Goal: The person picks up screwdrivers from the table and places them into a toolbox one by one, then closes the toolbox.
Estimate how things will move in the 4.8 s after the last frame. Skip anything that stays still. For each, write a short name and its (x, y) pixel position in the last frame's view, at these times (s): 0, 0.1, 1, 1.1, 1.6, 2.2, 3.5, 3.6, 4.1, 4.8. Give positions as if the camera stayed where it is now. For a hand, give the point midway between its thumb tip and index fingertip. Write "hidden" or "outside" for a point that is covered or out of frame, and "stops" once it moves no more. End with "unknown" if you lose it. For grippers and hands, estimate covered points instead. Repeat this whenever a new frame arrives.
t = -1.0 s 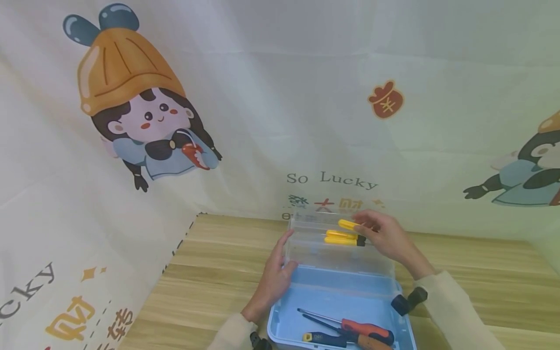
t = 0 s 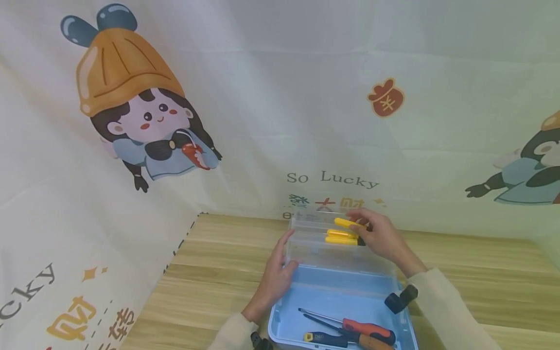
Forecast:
small yellow-handled screwdriver: (349, 224) (349, 224) (347, 228) (346, 228) (342, 230) (345, 229) (357, 234) stops
left hand: (288, 238) (288, 238) (288, 238) (288, 239) (288, 238) (288, 239) (274, 222) stops
right hand: (337, 218) (336, 218) (332, 221) (332, 221) (331, 221) (336, 219) (377, 233) stops

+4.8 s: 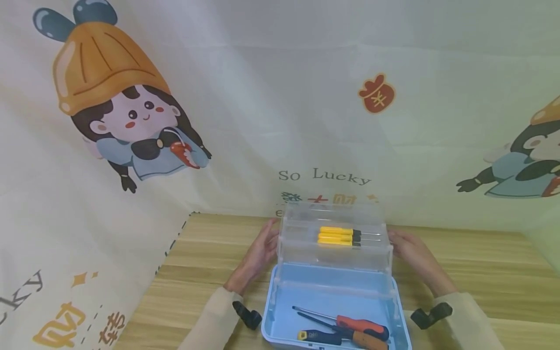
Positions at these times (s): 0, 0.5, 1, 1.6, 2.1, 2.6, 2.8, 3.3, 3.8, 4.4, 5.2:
left hand: (267, 217) (265, 214) (264, 212) (264, 210) (260, 214) (260, 224) (260, 231) (258, 242) (260, 251) (269, 259) (303, 262)
right hand: (370, 226) (375, 222) (381, 218) (384, 215) (391, 223) (398, 233) (399, 239) (398, 255) (399, 266) (391, 270) (320, 328)

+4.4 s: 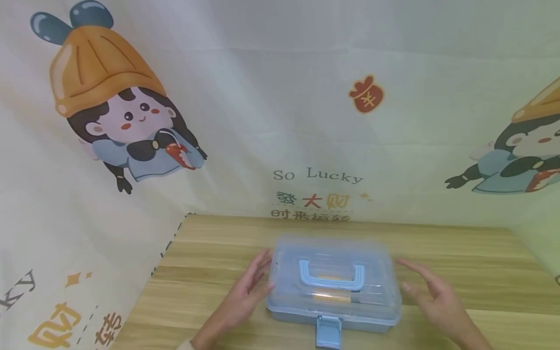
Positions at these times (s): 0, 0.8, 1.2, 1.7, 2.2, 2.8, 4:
left hand: (265, 257) (298, 259) (307, 259) stops
right hand: (384, 265) (315, 323) (311, 325) (310, 327) (318, 330) (318, 325) (312, 324)

